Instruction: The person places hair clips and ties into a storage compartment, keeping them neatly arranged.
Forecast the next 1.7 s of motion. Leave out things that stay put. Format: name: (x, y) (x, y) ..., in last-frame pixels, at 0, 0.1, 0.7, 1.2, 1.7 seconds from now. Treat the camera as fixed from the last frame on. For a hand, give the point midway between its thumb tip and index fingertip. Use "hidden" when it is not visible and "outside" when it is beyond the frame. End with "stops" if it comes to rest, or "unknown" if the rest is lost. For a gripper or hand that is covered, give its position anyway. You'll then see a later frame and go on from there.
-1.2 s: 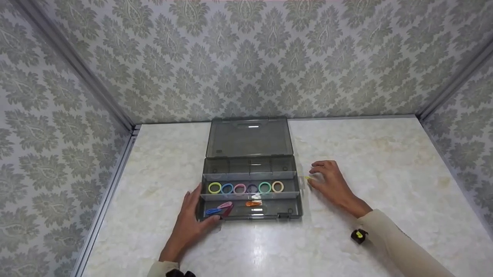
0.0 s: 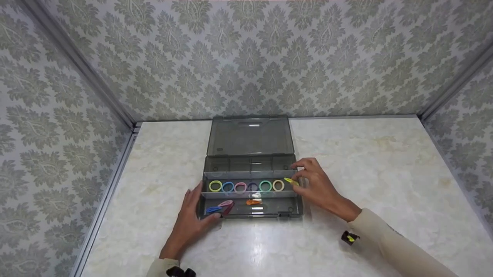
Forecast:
yellow hair clip: (291, 181) (287, 184) (272, 200) (263, 206) (262, 208)
right hand: (287, 181) (284, 184) (268, 200) (260, 205) (259, 207)

